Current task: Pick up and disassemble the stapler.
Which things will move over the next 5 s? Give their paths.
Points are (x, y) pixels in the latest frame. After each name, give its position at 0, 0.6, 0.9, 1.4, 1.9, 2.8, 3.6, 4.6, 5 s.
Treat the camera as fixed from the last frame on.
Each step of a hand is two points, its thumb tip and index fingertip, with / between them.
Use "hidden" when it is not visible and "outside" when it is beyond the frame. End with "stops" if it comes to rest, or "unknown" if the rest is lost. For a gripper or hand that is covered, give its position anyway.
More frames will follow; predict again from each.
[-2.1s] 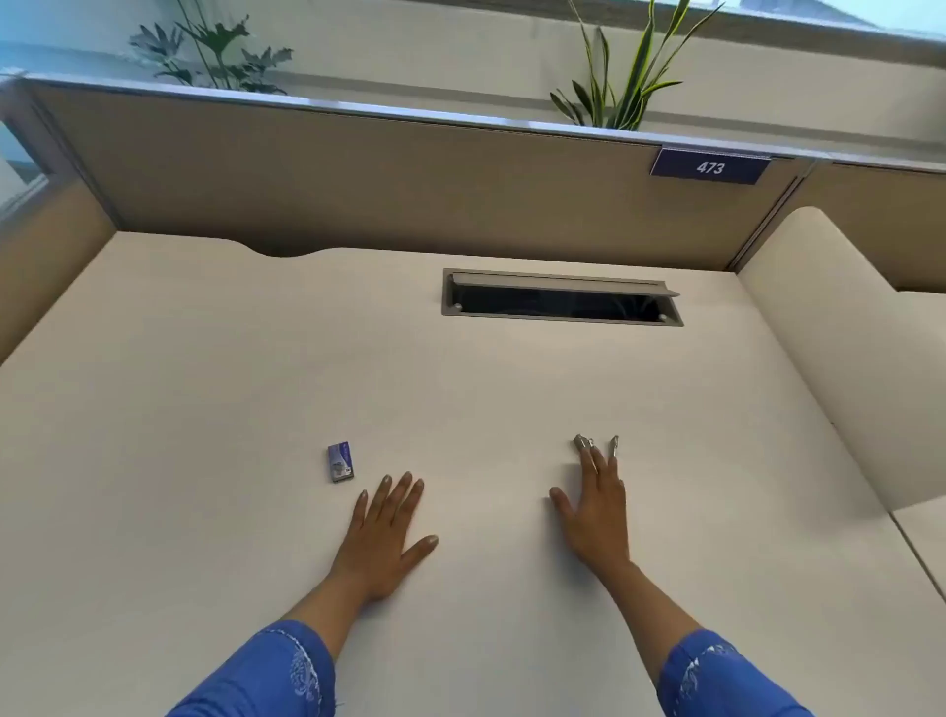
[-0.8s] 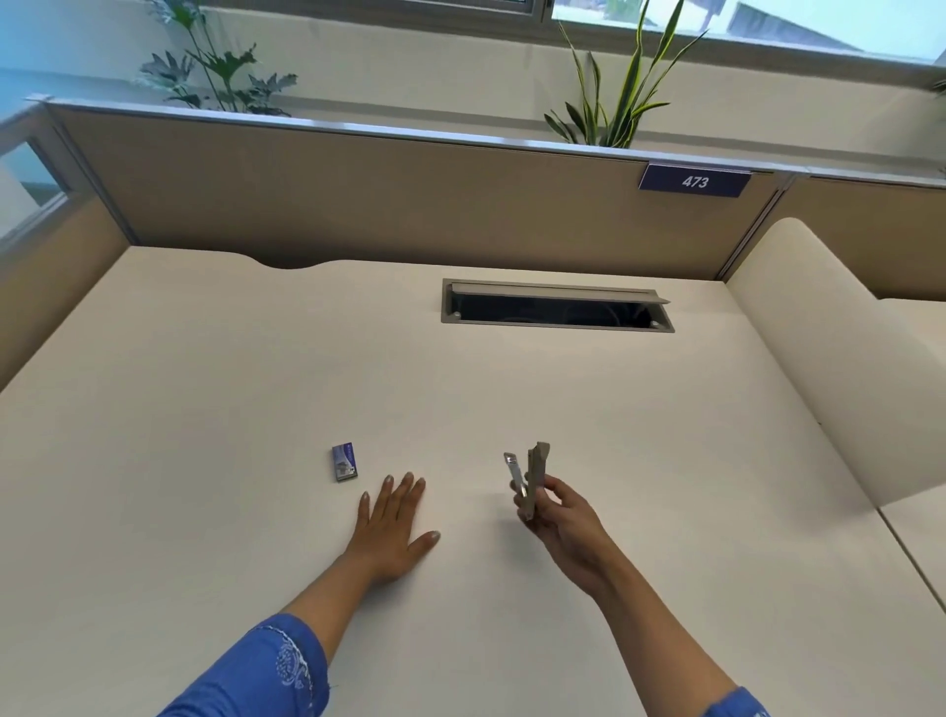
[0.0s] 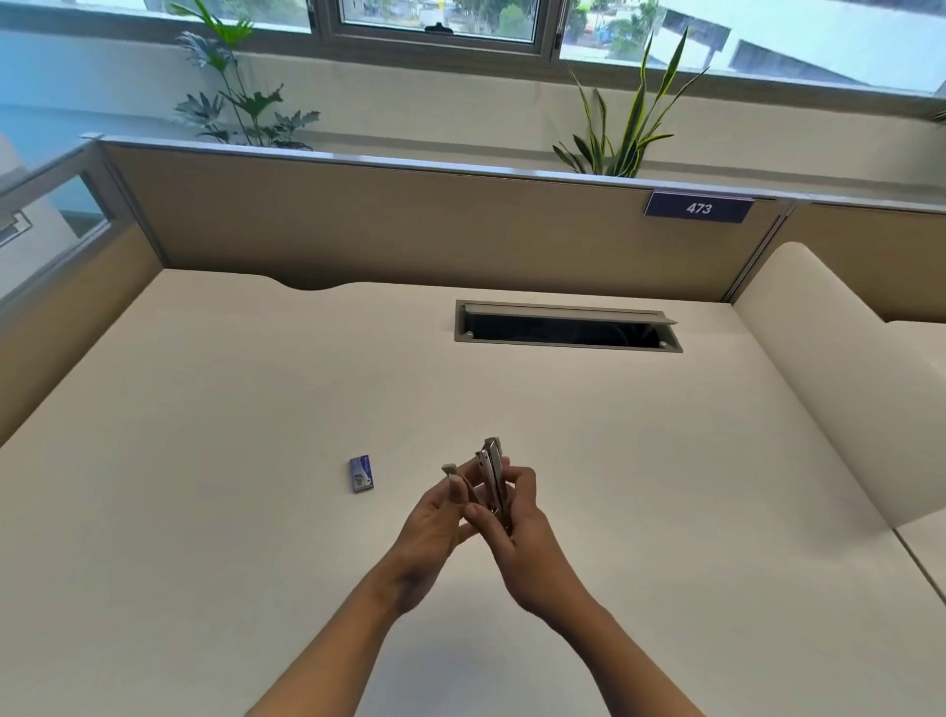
small metal and blue stapler: (491, 473) (475, 484) (475, 483) (464, 479) (464, 472) (440, 474) (451, 498) (448, 489) (437, 473)
left hand: (473, 471)/(499, 457) (482, 490)/(489, 472) (472, 487)/(483, 460) (467, 476)/(479, 467) (470, 467)/(475, 459) (457, 453)/(440, 466) (441, 477)/(444, 471) (409, 469)/(415, 462) (395, 453)/(403, 448)
right hand: (470, 502)/(483, 479) (477, 502)/(469, 486) (470, 501)/(469, 482) (457, 498)/(452, 494) (472, 485)/(456, 491) (446, 493)/(444, 477) (462, 487)/(448, 489) (501, 465)/(477, 473) (493, 491)/(502, 486)

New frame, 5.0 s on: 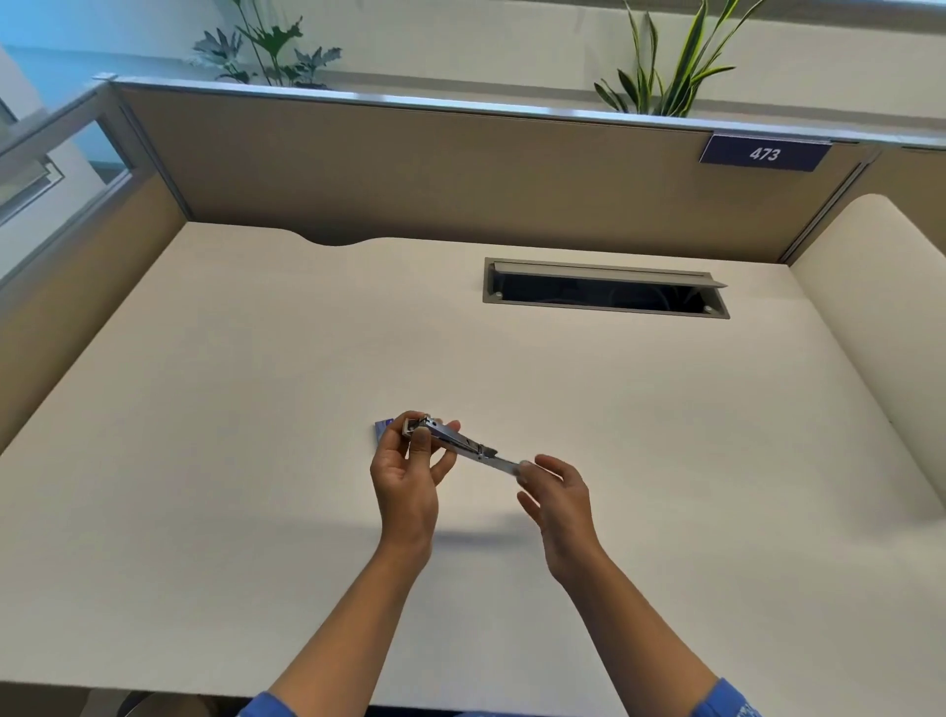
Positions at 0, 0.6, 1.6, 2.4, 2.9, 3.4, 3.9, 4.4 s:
small metal and blue stapler: (464, 445) (451, 446) (467, 507) (464, 489) (460, 488) (457, 481) (448, 486) (443, 482)
left hand: (421, 423)/(429, 418) (447, 440)/(454, 419) (449, 481)/(466, 477) (458, 488)/(461, 481) (426, 477)/(438, 469) (399, 481)/(412, 470) (397, 476)/(407, 464) (412, 462)/(418, 450)
right hand: (522, 464)/(531, 458) (459, 446)/(452, 433) (456, 478)/(466, 479) (458, 481)/(475, 485) (475, 464)/(470, 458) (506, 476)/(504, 464) (491, 479)/(493, 460) (479, 486)/(461, 460)

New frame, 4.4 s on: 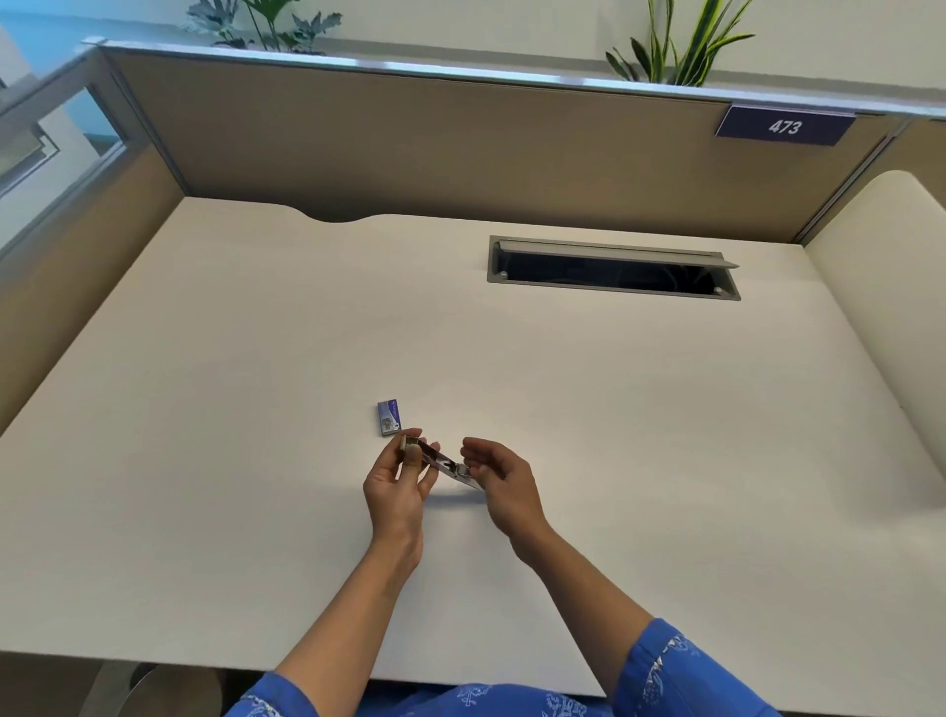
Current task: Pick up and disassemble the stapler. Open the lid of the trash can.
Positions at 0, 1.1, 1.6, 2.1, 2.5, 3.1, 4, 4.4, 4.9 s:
small metal and blue stapler: (446, 464) (449, 459) (433, 455) (446, 467) (474, 484) (486, 485) (471, 467) (478, 472) (478, 472)
left hand: (415, 444)/(421, 432) (409, 425)/(419, 414) (380, 428)/(390, 413) (381, 456)/(390, 450) (432, 460)/(434, 458) (459, 460)/(448, 459) (437, 492)/(430, 449) (358, 552)/(340, 503) (328, 626)/(313, 570)
right hand: (483, 468)/(464, 442) (496, 461)/(486, 453) (492, 467)/(491, 456) (502, 472)/(501, 463) (510, 463)/(502, 452) (500, 477)/(493, 467) (465, 476)/(460, 469) (388, 534)/(381, 527) (361, 591)/(354, 585)

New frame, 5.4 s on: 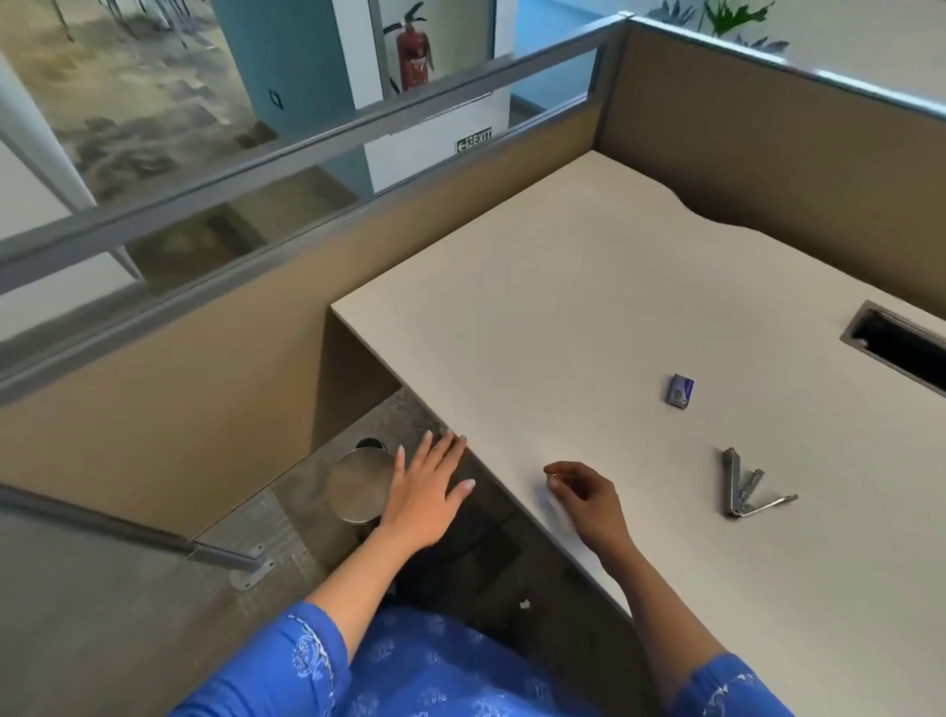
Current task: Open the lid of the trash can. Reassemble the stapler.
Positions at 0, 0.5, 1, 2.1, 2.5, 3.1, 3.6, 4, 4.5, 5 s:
left hand: (470, 476)/(459, 432) (337, 427)/(328, 397) (281, 437)/(279, 414) (252, 420)/(248, 390) (269, 431)/(266, 403) (286, 417)/(283, 389) (421, 364)/(424, 336) (588, 391)/(593, 365) (689, 407)/(703, 385) (745, 443)/(759, 418)
right hand: (549, 480)/(544, 472) (464, 441)/(457, 437) (397, 435)/(393, 423) (370, 475)/(371, 475) (371, 497)/(375, 498) (363, 474)/(363, 469) (427, 379)/(421, 373) (606, 409)/(607, 391) (706, 415)/(712, 398) (774, 473)/(787, 451)

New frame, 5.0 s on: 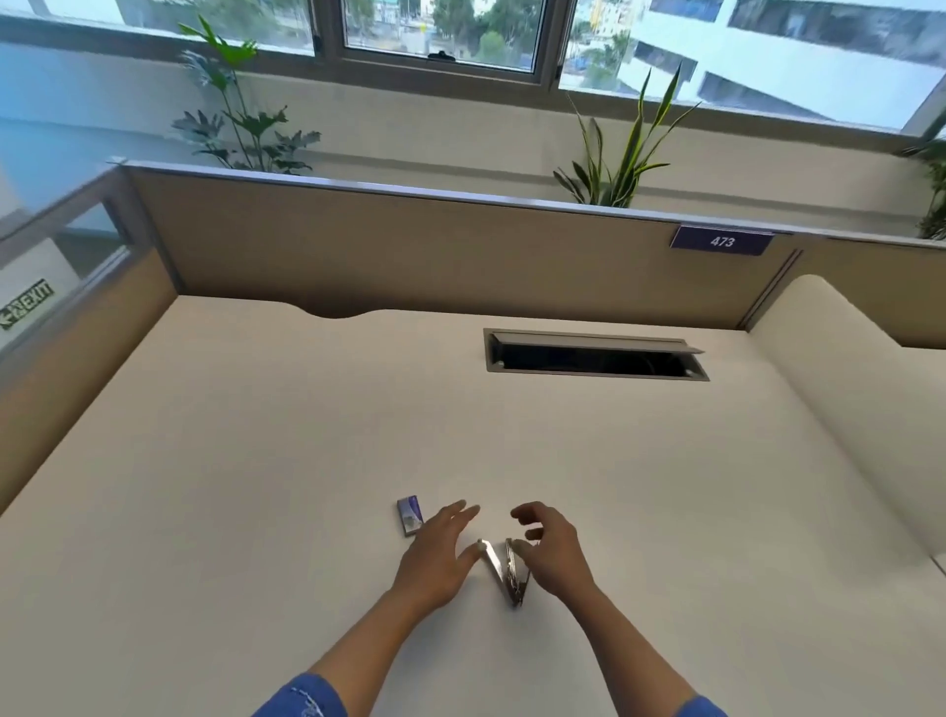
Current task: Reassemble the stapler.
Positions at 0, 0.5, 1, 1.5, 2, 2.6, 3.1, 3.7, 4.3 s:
small metal and blue stapler: (508, 574) (513, 577) (513, 597) (521, 580) (514, 516) (527, 508) (528, 513) (535, 560) (530, 559)
left hand: (483, 540)/(478, 502) (499, 551)/(488, 534) (497, 572)/(483, 558) (499, 551)/(495, 557) (467, 512)/(468, 505) (499, 535)/(490, 523) (513, 550)/(509, 536) (503, 519)/(498, 501) (506, 517)/(499, 498)
right hand: (516, 544)/(512, 517) (531, 555)/(535, 537) (534, 576)/(531, 554) (546, 559)/(543, 535) (561, 508)/(550, 502) (562, 483)/(549, 485) (558, 481)/(566, 470) (512, 509)/(499, 510) (506, 506)/(496, 515)

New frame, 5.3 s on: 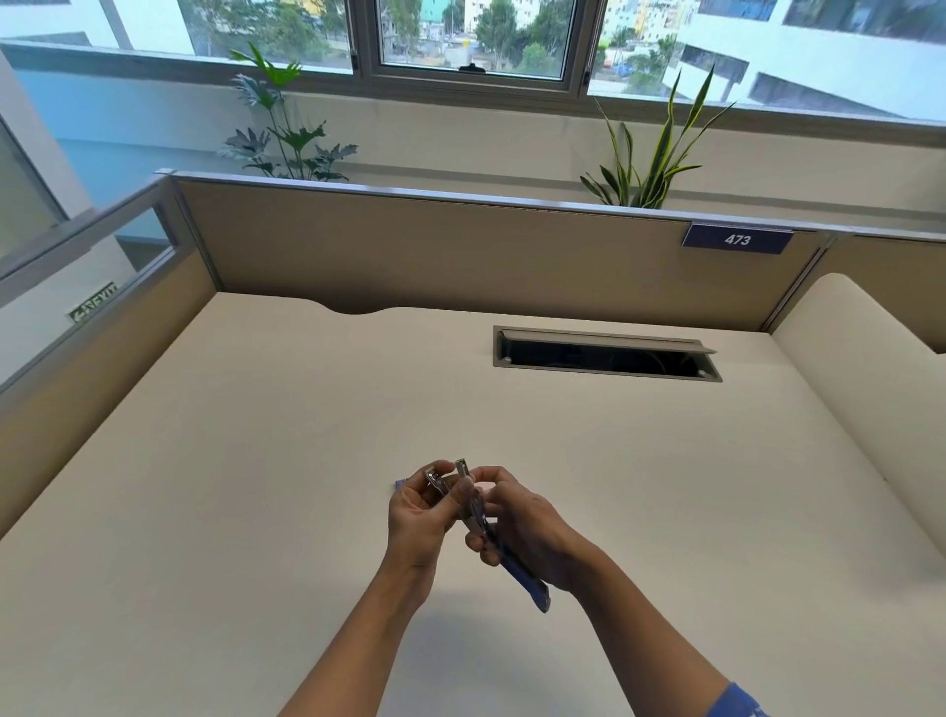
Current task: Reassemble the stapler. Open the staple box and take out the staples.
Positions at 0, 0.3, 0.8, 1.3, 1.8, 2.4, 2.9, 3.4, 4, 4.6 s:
small metal and blue stapler: (491, 537) (488, 531) (481, 521) (485, 537) (458, 553) (474, 559) (482, 560) stops
small blue staple box: (398, 486) (398, 486) (398, 486) (398, 486) (398, 486) (398, 486) (407, 488) (416, 478) (476, 478) (502, 461)
left hand: (471, 482)/(460, 471) (469, 479)/(457, 468) (453, 470)/(441, 461) (442, 488)/(451, 503) (426, 533)/(426, 547) (436, 552)/(423, 554) (417, 512)/(406, 477) (423, 497)/(411, 462) (466, 506)/(485, 444) (491, 478)/(494, 445)
right hand: (480, 496)/(461, 488) (490, 483)/(459, 483) (481, 504)/(469, 479) (475, 517)/(477, 502) (470, 577)/(469, 555) (489, 552)/(482, 546) (480, 537)/(476, 522) (477, 533)/(468, 505) (482, 479)/(479, 467) (503, 460)/(506, 444)

